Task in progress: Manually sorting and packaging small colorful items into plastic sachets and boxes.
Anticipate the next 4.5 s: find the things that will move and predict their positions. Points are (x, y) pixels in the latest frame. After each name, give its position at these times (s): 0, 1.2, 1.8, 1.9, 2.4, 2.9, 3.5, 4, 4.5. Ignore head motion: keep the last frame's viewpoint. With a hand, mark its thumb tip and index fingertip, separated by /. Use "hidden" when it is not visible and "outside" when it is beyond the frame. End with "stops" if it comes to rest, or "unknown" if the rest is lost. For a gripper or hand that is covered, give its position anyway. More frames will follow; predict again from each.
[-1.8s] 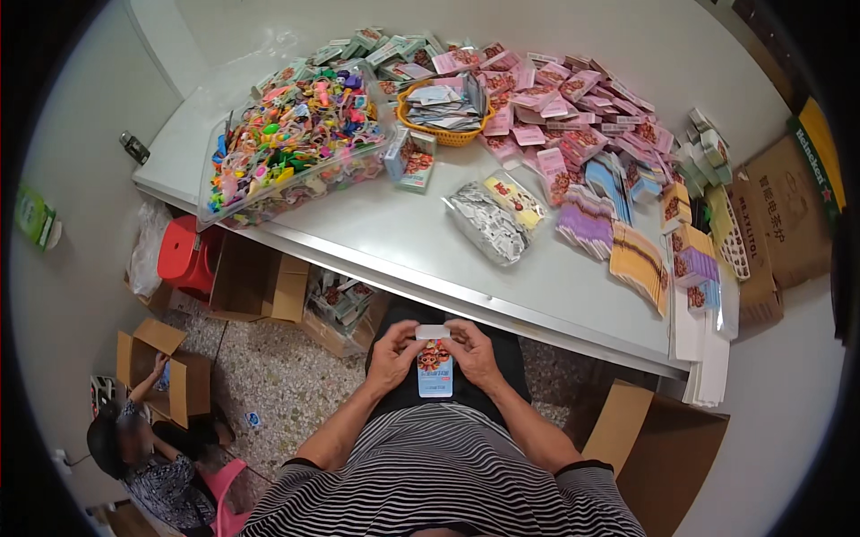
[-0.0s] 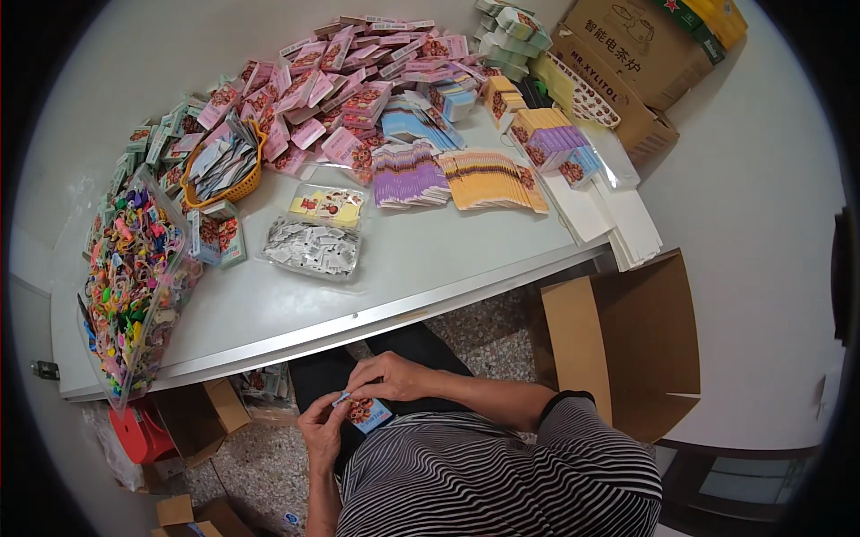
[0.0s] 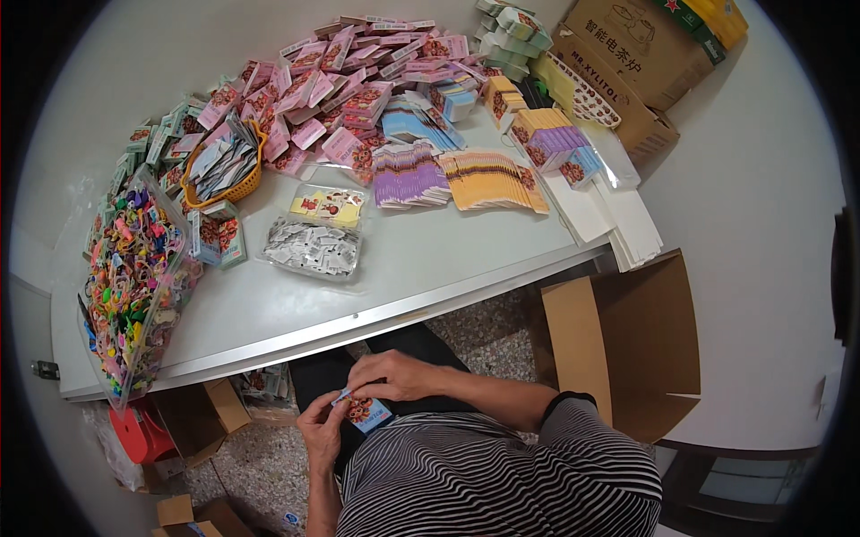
light blue printed carton: (365, 411) (327, 389) (334, 400) (345, 400) (337, 427) (328, 415) (275, 360) (206, 315) (200, 313)
left hand: (343, 403)/(340, 393) (297, 388)/(291, 378) (295, 403)/(287, 389) (307, 401)/(297, 385) (312, 429)/(292, 407) (286, 416)/(298, 394) (274, 378)/(267, 365) (207, 325)/(202, 320) (203, 327)/(196, 320)
right hand: (362, 397)/(352, 390) (567, 139)/(577, 134) (410, 371)/(394, 339) (386, 406)/(366, 378) (358, 427)/(339, 416) (365, 399)/(333, 405) (311, 338)/(290, 329) (162, 203)/(161, 188) (168, 199)/(163, 195)

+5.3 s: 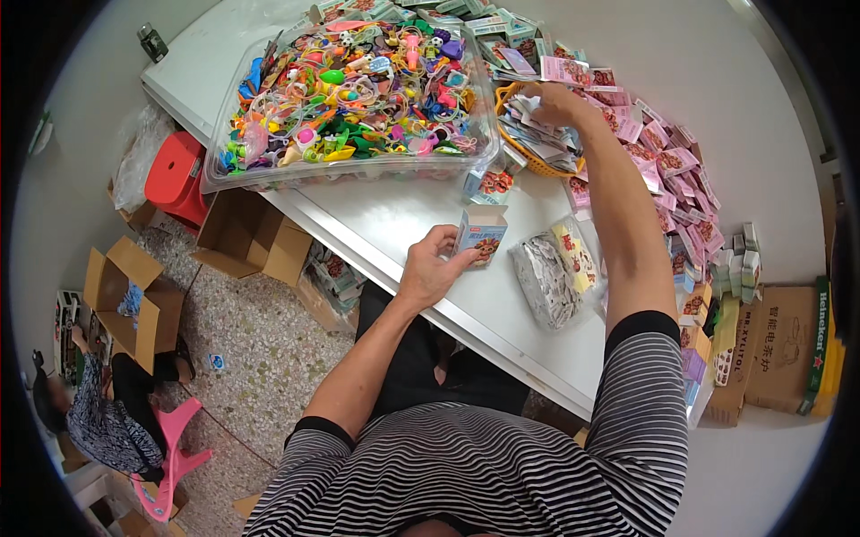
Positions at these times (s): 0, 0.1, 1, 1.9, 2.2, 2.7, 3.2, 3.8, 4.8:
light blue printed carton: (480, 238) (476, 238) (489, 258) (479, 252) (476, 244) (470, 246) (466, 247) (473, 248) (468, 242)
flat grey-white card packet: (527, 103) (520, 105) (508, 207) (484, 224) hidden hidden hidden hidden hidden
small dark blue plastic toy: hidden hidden hidden hidden hidden hidden (405, 124) (400, 146) (400, 146)
left hand: (474, 253)/(465, 235) (471, 254)/(461, 236) (481, 264)/(477, 244) (468, 260)/(464, 240) (466, 257)/(460, 240) (460, 262)/(453, 241) stops
right hand: (539, 116)/(524, 97) (532, 114)/(516, 95) (532, 208)/(541, 192) (506, 224)/(507, 214) (500, 208)/(501, 194) (449, 121)/(439, 117) (447, 86)/(446, 91) (498, 132)/(488, 134) (463, 163)/(454, 149)

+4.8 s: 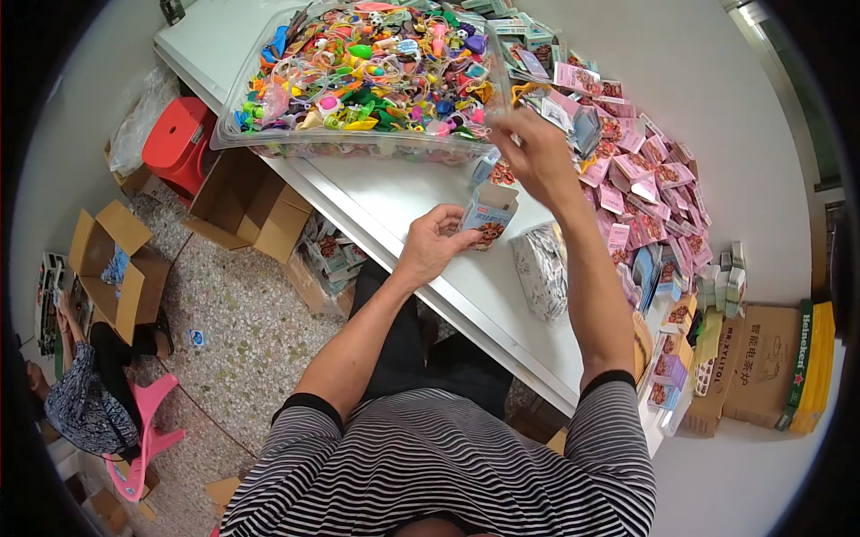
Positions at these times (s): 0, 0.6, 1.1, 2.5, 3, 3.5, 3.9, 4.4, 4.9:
light blue printed carton: (488, 217) (478, 220) (507, 228) (525, 230) (525, 225) (522, 227) (519, 229) stops
small dark blue plastic toy: (445, 107) (481, 88) (530, 217) hidden hidden hidden hidden hidden hidden
small red picture sticker: hidden hidden hidden hidden (605, 249) (623, 244) (625, 240) (547, 222) (540, 224)
left hand: (477, 236)/(472, 217) (466, 237)/(461, 218) (501, 243)/(498, 224) (513, 242)/(509, 222) (514, 241)/(509, 223) unknown
right hand: (498, 138)/(491, 125) (495, 88)/(487, 90) (534, 220)/(534, 212) (592, 252)/(596, 232) (608, 239)/(608, 241) (636, 230)/(627, 237) (638, 231)/(624, 236) (564, 216)/(557, 216) (550, 218)/(546, 218)

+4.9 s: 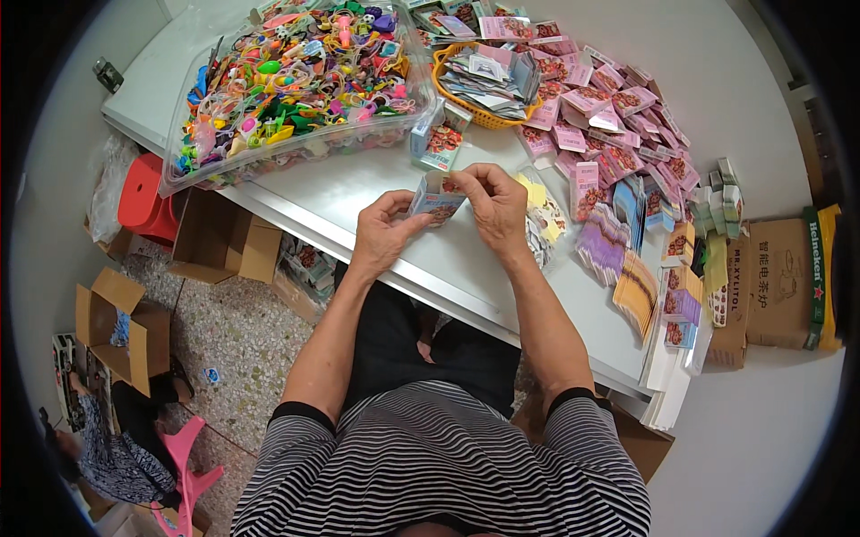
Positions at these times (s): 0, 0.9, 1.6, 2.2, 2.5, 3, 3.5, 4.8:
light blue printed carton: (437, 201) (440, 197) (437, 201) (433, 202) (436, 207) (430, 207) (424, 341) (375, 446)
tiny white sachet: hidden hidden (543, 204) (529, 202) (468, 193) hidden hidden hidden
left hand: (427, 218)/(422, 199) (428, 214)/(421, 196) (425, 216)/(418, 198) (422, 217)/(415, 198) (423, 220)/(417, 201) (418, 224)/(414, 204) (410, 351)/(409, 326) (369, 435)/(373, 426)
right hand: (457, 174)/(457, 176) (540, 233)/(542, 223) (554, 212)/(552, 210) (539, 213)/(538, 208) (483, 202)/(484, 191) (473, 198)/(473, 175) (444, 334)/(427, 329) (384, 430)/(380, 425)

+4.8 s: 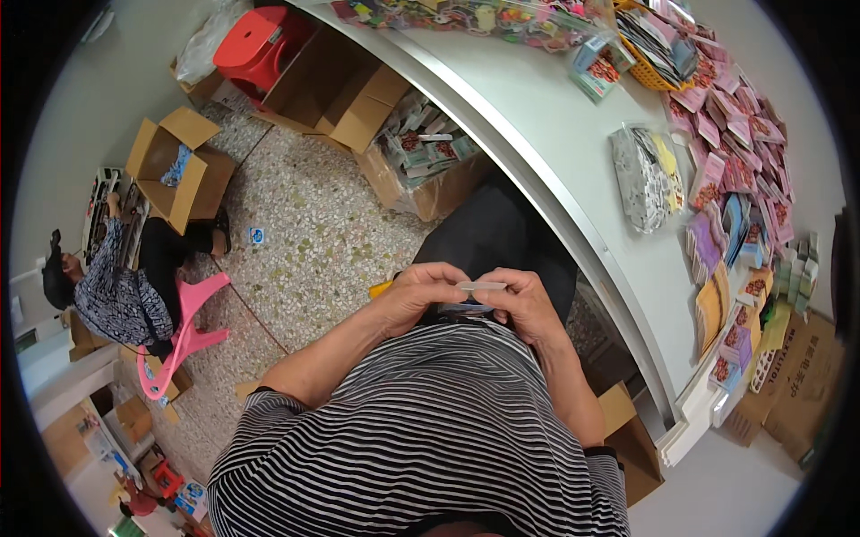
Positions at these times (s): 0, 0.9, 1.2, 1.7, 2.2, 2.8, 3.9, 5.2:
light blue printed carton: (470, 298) (461, 283) (456, 279) (549, 265) (686, 312) (735, 366) (729, 355) (729, 355)
light blue printed carton: hidden hidden hidden hidden hidden hidden (784, 271) (635, 251)
left hand: (459, 289)/(465, 282) (461, 260)/(465, 250) (452, 254)/(459, 245) (599, 251)/(609, 243) (697, 268)/(719, 248) (638, 195)/(641, 181) (649, 156)/(641, 141) (643, 252)/(633, 190)
right hand: (479, 290)/(474, 284) (491, 263)/(486, 254) (485, 266)/(481, 254) (627, 264)/(633, 255) (735, 341)/(740, 337) (750, 373)/(754, 376) (778, 271)/(778, 272) (652, 258)/(663, 234)

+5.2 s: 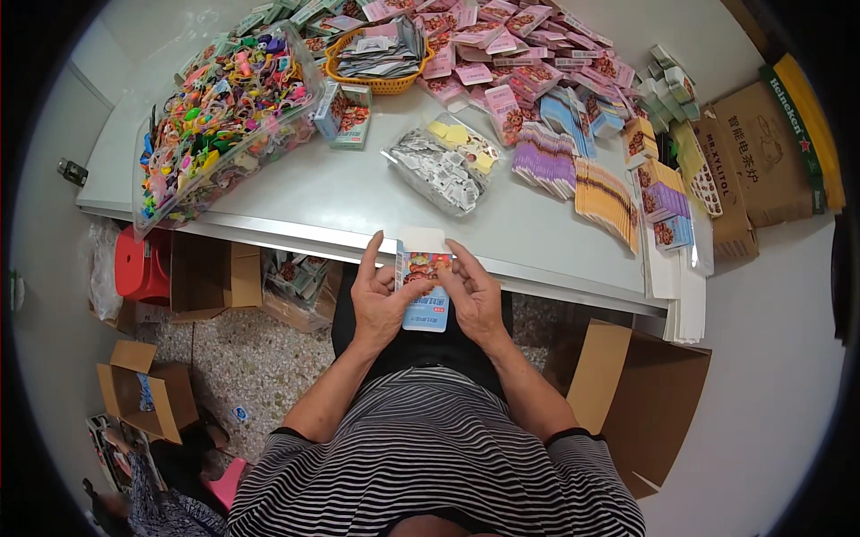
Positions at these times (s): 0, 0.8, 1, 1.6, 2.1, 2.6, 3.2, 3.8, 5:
light blue printed carton: (423, 283) (414, 340) (414, 337) (414, 339) (417, 341) (415, 339) (416, 348) (402, 340) (356, 178)
left hand: (424, 282)/(389, 237) (405, 327)/(406, 321) (403, 321)/(406, 315) (399, 318)/(402, 312) (403, 320)/(407, 316) (402, 317)/(405, 313) (399, 325)/(403, 319) (392, 330)/(396, 318) (364, 179)/(358, 172)
right hand: (442, 275)/(447, 243) (418, 323)/(421, 325) (420, 320)/(421, 318) (421, 315)/(416, 310) (423, 320)/(418, 315) (420, 316)/(415, 313) (417, 327)/(413, 322) (409, 331)/(403, 317) (473, 170)/(460, 152)

